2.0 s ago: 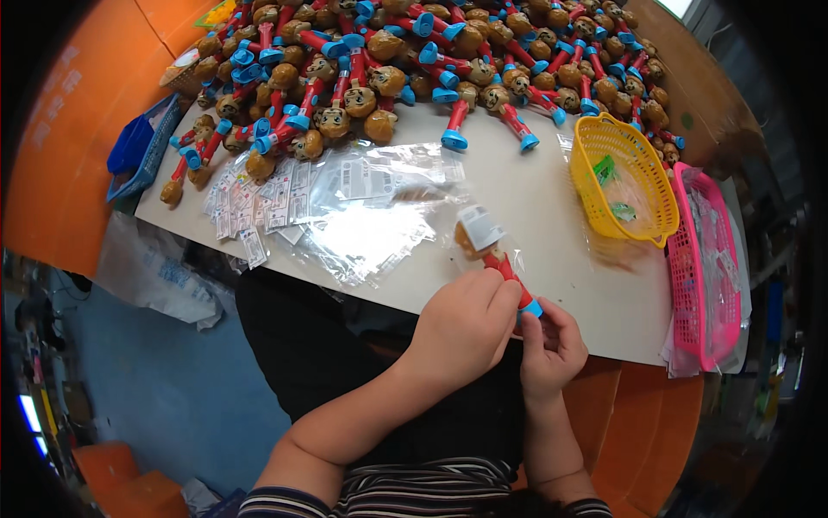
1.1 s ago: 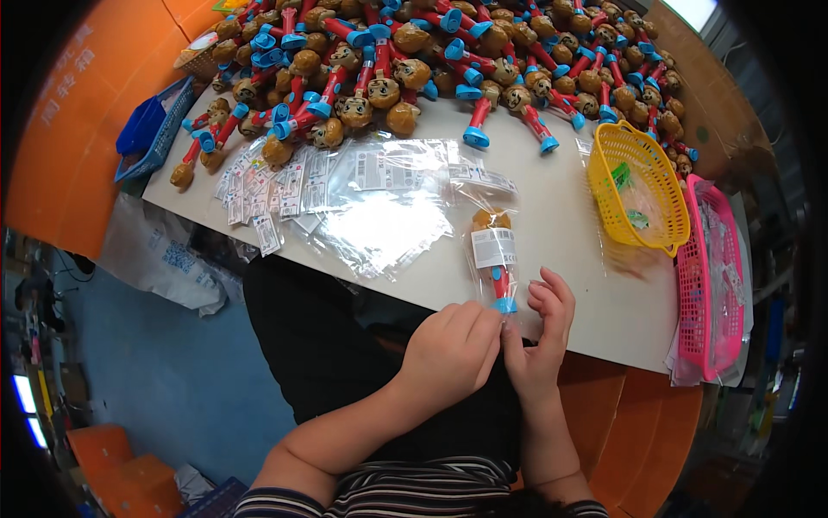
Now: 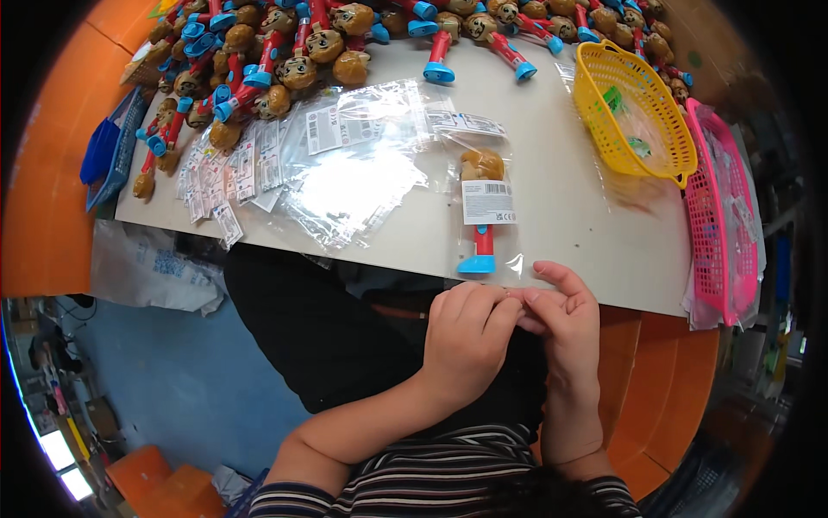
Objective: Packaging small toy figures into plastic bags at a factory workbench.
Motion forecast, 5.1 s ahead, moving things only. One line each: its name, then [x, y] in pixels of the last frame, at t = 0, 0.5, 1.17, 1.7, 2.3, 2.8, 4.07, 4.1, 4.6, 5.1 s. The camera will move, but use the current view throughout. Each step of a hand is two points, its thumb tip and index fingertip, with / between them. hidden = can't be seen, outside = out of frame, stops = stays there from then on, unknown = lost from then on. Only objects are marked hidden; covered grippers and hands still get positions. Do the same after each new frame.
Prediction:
red toy figure with brown head and blue base: [483, 210] [482, 205] [476, 199] [482, 205] [487, 203] [492, 201] [509, 226] [510, 226] [506, 235] [474, 310]
clear plastic bag with barcode label and header: [485, 202] [486, 197] [479, 190] [480, 199] [487, 196] [494, 193] [509, 216] [510, 216] [503, 229] [460, 291]
left hand: [516, 315]/[518, 302] [510, 312]/[508, 302] [512, 311]/[514, 296] [419, 118]/[414, 126] [578, 201]/[598, 169] [457, 293]/[483, 281] [472, 302]/[459, 296] [474, 302]/[461, 288] [483, 297]/[463, 253] [473, 276]/[462, 241]
right hand: [534, 290]/[534, 266] [528, 286]/[536, 263] [526, 284]/[532, 266] [529, 288]/[538, 283] [561, 297]/[571, 282] [527, 301]/[525, 287] [548, 298]/[541, 300] [548, 299]/[540, 301] [560, 312]/[559, 301] [513, 351]/[516, 315]

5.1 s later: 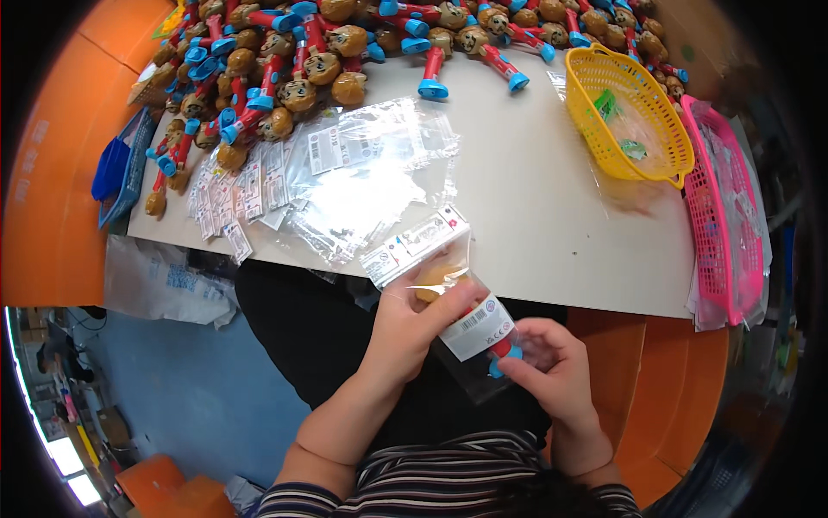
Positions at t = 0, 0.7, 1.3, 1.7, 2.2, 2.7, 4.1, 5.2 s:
red toy figure with brown head and blue base: [471, 320] [476, 293] [451, 290] [445, 285] [474, 296] [414, 296] [431, 288] [457, 304]
clear plastic bag with barcode label and header: [457, 302] [465, 281] [442, 280] [439, 268] [453, 267] [403, 282] [421, 271] [451, 294]
left hand: [466, 287]/[458, 253] [457, 264]/[458, 239] [401, 260]/[424, 203] [424, 265]/[416, 236] [387, 262]/[387, 215] [359, 259]/[356, 221] [422, 256]/[369, 222] [412, 251]/[430, 255]
right hand: [511, 359]/[513, 323] [497, 348]/[518, 307] [492, 334]/[478, 307] [464, 341]/[469, 306] [450, 344]/[450, 333] [444, 348]/[456, 328] [448, 317]/[450, 289] [474, 348]/[458, 314]

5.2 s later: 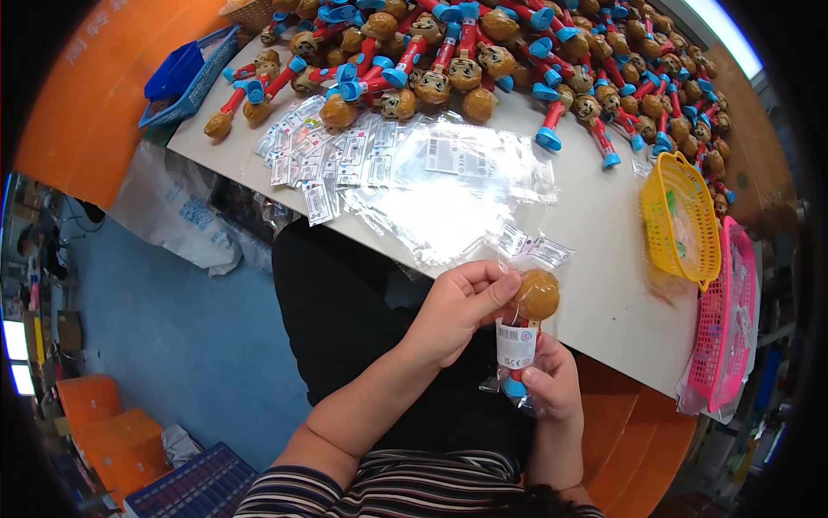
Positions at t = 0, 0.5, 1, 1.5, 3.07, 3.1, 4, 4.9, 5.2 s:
red toy figure with brown head and blue base: [525, 334] [523, 323] [510, 303] [501, 321] [526, 415] [526, 420] [532, 417] [500, 398] [491, 397]
clear plastic bag with barcode label and header: [523, 324] [522, 312] [506, 293] [497, 312] [528, 401] [530, 404] [546, 401] [493, 391] [483, 384]
left hand: [509, 277]/[517, 284] [504, 278]/[497, 261] [513, 281]/[480, 254] [465, 239]/[517, 249] [516, 404]/[518, 339] [519, 407]/[521, 339] [537, 429]/[534, 379] [478, 333]/[516, 322] [491, 355]/[519, 332]
right hand: [526, 375]/[515, 342] [523, 364]/[514, 328] [503, 373]/[531, 328] [487, 383]/[502, 360] [550, 402]/[554, 364] [556, 405]/[560, 368] [579, 423]/[583, 382] [518, 429]/[492, 421] [481, 428]/[482, 411]

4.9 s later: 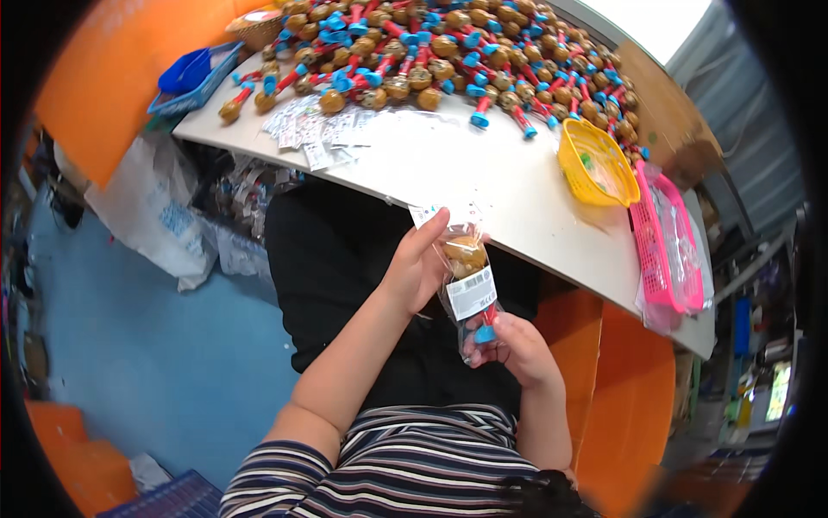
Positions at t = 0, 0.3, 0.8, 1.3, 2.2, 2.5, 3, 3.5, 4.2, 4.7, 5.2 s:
red toy figure with brown head and blue base: [474, 285] [466, 289] [448, 280] [444, 278] [448, 281] [447, 282] [464, 274] [461, 282] [441, 286] stops
clear plastic bag with barcode label and header: [466, 278] [457, 278] [434, 271] [429, 269] [431, 274] [430, 274] [448, 262] [453, 267] [434, 269] [424, 271] [418, 278]
left hand: [445, 214]/[471, 216] [458, 232]/[476, 224] [419, 216]/[446, 220] [399, 228]/[417, 219] [393, 234]/[407, 222] [402, 234]/[411, 225] [432, 245]/[435, 258] [443, 253]/[432, 265] [450, 243]/[448, 227] [425, 238]/[435, 225] [403, 249]/[429, 217]
right hand: [497, 320]/[472, 325] [464, 330]/[461, 321] [489, 308]/[461, 302] [495, 297]/[471, 286] [485, 304]/[468, 299] [465, 324]/[469, 306] [478, 315]/[479, 300] [479, 317]/[467, 308] [444, 327]/[454, 317] [458, 321]/[459, 309] [486, 311]/[457, 297]

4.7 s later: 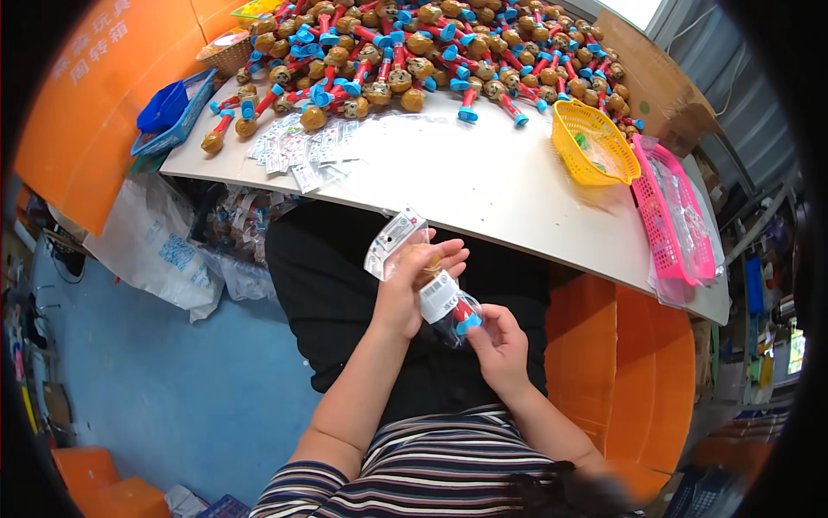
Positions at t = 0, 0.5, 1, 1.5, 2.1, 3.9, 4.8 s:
red toy figure with brown head and blue base: [448, 295] [443, 297] [450, 299] [447, 299] [450, 324] hidden hidden
clear plastic bag with barcode label and header: [430, 281] [424, 290] [433, 284] [429, 287] [436, 317] hidden hidden
left hand: [426, 248]/[435, 232] [404, 263]/[428, 226] [425, 247]/[440, 240] [417, 249]/[428, 241] [409, 248]/[399, 251] [239, 226]/[240, 223] [457, 298]/[462, 280]
right hand: [470, 326]/[470, 314] [497, 313]/[466, 301] [461, 341]/[466, 311] [468, 341]/[467, 313] [482, 359]/[476, 335] [458, 316]/[452, 317] [497, 301]/[481, 301]

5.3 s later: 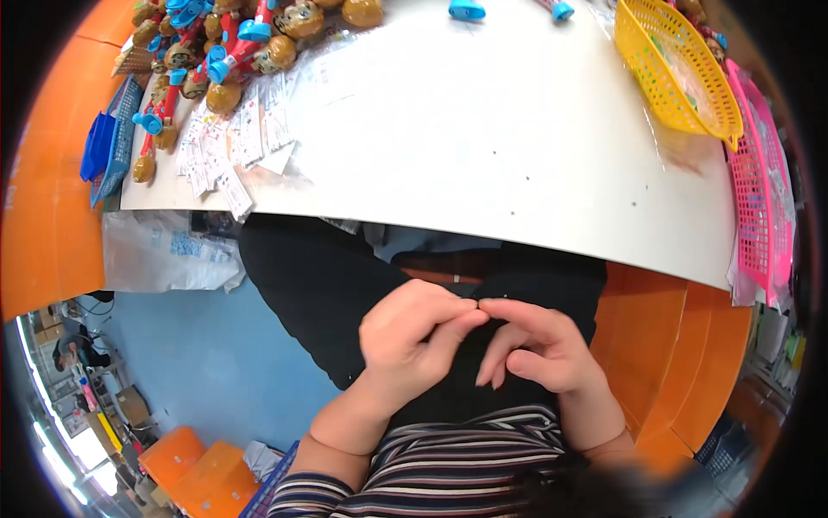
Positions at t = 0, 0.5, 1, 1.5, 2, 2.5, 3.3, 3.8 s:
clear plastic bag with barcode label and header: [362, 85] [391, 80] [432, 122] [426, 128] [426, 126] [439, 115] [431, 110] [427, 105]
red toy figure with brown head and blue base: [549, 3] [549, 3] [549, 3] [549, 3] [549, 3] [549, 3] outside [546, 191]
left hand: [476, 311]/[464, 311] [451, 101]/[440, 70] [453, 149]/[456, 123] [451, 161]/[441, 129] [481, 228]/[416, 133] [478, 189]/[448, 141] [455, 182]/[459, 164] [464, 161]/[457, 150]
right hand: [509, 358]/[478, 305] [590, 201]/[582, 191] [611, 101]/[602, 75] [571, 92]/[598, 70] [493, 135]/[504, 102] [485, 153]/[492, 110] [535, 8]/[556, 6] [598, 207]/[590, 173]

